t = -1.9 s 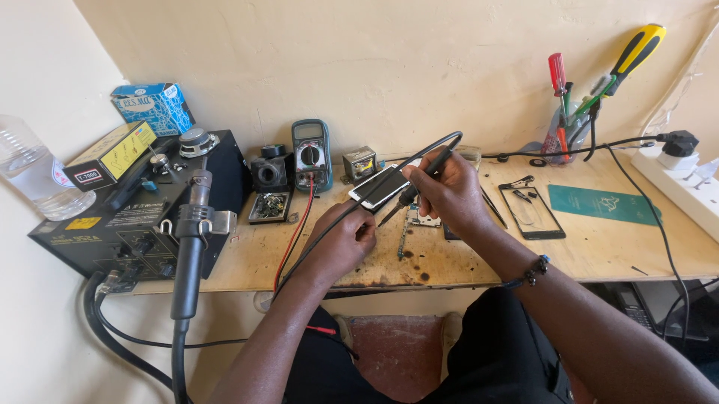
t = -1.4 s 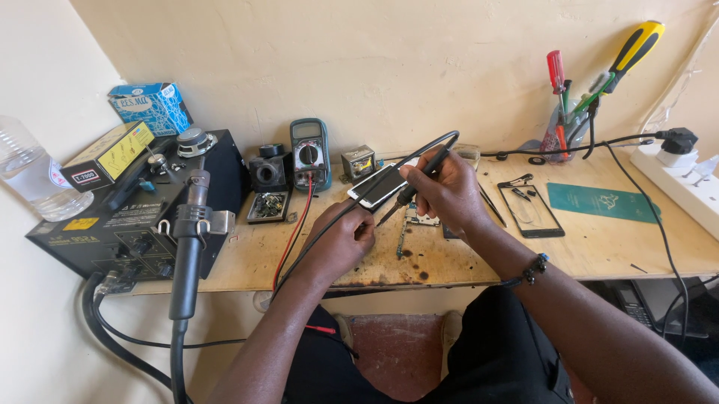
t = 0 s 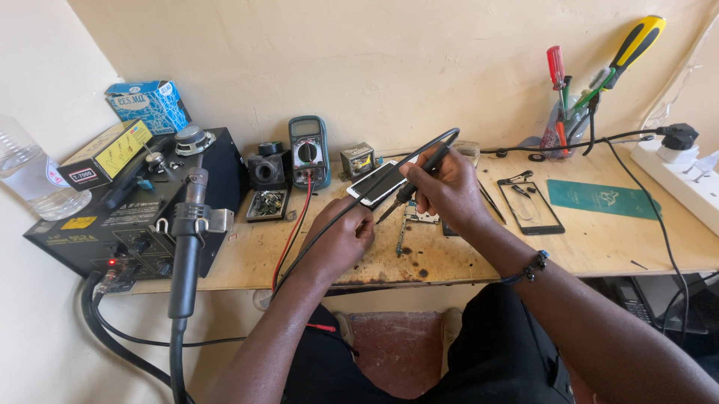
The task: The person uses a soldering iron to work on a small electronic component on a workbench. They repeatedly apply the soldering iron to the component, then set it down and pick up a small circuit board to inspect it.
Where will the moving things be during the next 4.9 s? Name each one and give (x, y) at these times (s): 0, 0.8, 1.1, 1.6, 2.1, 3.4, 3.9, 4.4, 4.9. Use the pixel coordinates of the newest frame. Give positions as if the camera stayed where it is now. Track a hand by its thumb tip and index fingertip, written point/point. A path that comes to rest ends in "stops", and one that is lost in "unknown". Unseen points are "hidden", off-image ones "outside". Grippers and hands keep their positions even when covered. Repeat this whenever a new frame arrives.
black soldering iron: (412, 185) (413, 184) (417, 180) (470, 136) (461, 129) (391, 149) (398, 137) (448, 181) (444, 191)
white smartphone with black screen: (377, 184) (377, 184) (377, 184) (377, 184) (383, 188) (393, 193) stops
left hand: (369, 221)/(372, 220) (369, 221)/(371, 219) (369, 220)/(369, 219) (371, 219)/(366, 219) (357, 196)/(353, 198) (354, 197)/(352, 197) (348, 195)/(348, 197) (400, 272)/(396, 270) (397, 262)/(393, 260)
right hand: (407, 168)/(415, 170) (409, 167)/(414, 170) (414, 165)/(416, 167) (476, 118)/(485, 122) (467, 110)/(475, 113) (378, 143)/(384, 142) (392, 124)/(398, 125) (451, 144)/(451, 148) (441, 160)/(441, 160)

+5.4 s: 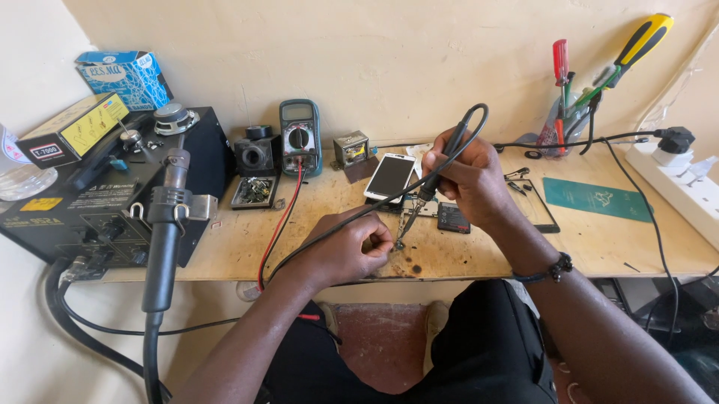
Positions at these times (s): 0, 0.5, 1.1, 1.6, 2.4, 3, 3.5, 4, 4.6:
black soldering iron: (433, 182) (432, 181) (463, 143) (445, 169) (433, 187) (428, 193) stops
right hand: (428, 157)/(431, 155) (426, 159)/(433, 156) (465, 132)/(461, 130) (442, 164)/(452, 142) (425, 182)/(431, 167) (421, 187)/(429, 171) (420, 189)/(427, 174) (419, 190)/(426, 174) (415, 193)/(422, 178)

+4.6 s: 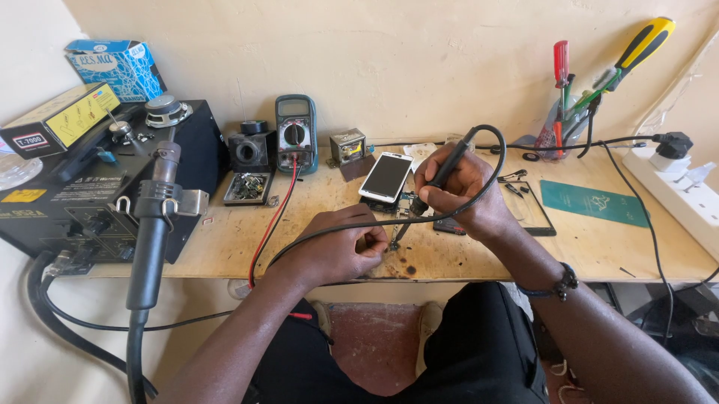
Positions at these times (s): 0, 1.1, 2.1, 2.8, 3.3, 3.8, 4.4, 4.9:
black soldering iron: (427, 195) (432, 193) (441, 213) (439, 215) stops
right hand: (416, 191)/(424, 177) (424, 186)/(434, 172) (437, 203)/(448, 199) (435, 204)/(448, 202) stops

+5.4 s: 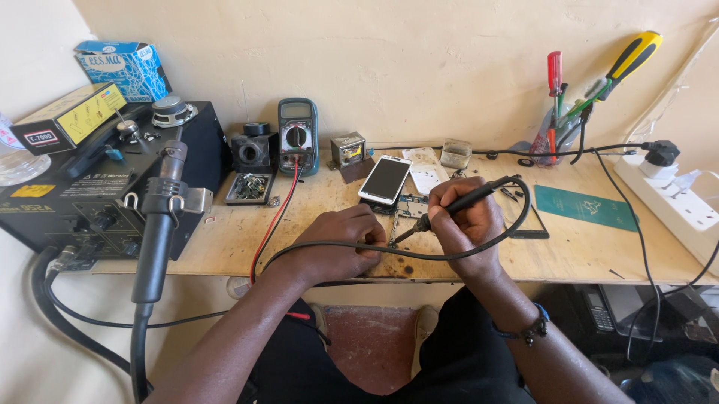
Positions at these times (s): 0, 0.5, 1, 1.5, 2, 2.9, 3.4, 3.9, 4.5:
black soldering iron: (436, 215) (438, 215) (437, 215) (434, 215) (433, 216) (441, 210) (464, 161) (463, 164) (472, 141)
left hand: (379, 249)/(377, 246) (379, 249)/(377, 246) (379, 251)/(374, 245) (377, 251)/(376, 246) (377, 250)/(376, 246) (380, 246)/(375, 241) (331, 191)/(332, 190) (357, 213)/(359, 212) (362, 199)/(376, 197)
right hand: (434, 206)/(444, 205) (436, 202)/(448, 202) (434, 203)/(446, 203) (432, 206)/(444, 204) (434, 206)/(445, 205) (438, 200)/(451, 199) (459, 147)/(475, 146) (460, 152)/(474, 149) (461, 142)/(463, 131)

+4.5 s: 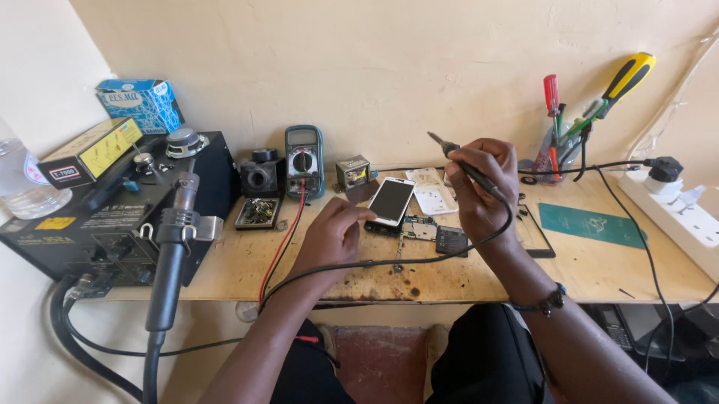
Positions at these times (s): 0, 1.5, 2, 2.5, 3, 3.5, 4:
black soldering iron: (461, 162) (458, 163) (455, 164) (449, 170) (443, 183) (431, 200) (428, 202)
small L-shaped phone circuit board: (417, 230) (420, 229) (401, 230) (409, 227) stops
left hand: (359, 219)/(372, 216) (416, 237)/(408, 228) (388, 233)/(388, 229) (371, 219)/(373, 211) (364, 249)/(368, 245) (356, 238)/(362, 225) (365, 248)/(368, 245)
right hand: (450, 162)/(452, 152) (450, 164)/(449, 157) (445, 165)/(446, 159) (449, 172)/(448, 164) (442, 168)/(435, 175) (430, 191)/(423, 199) (427, 192)/(420, 200)

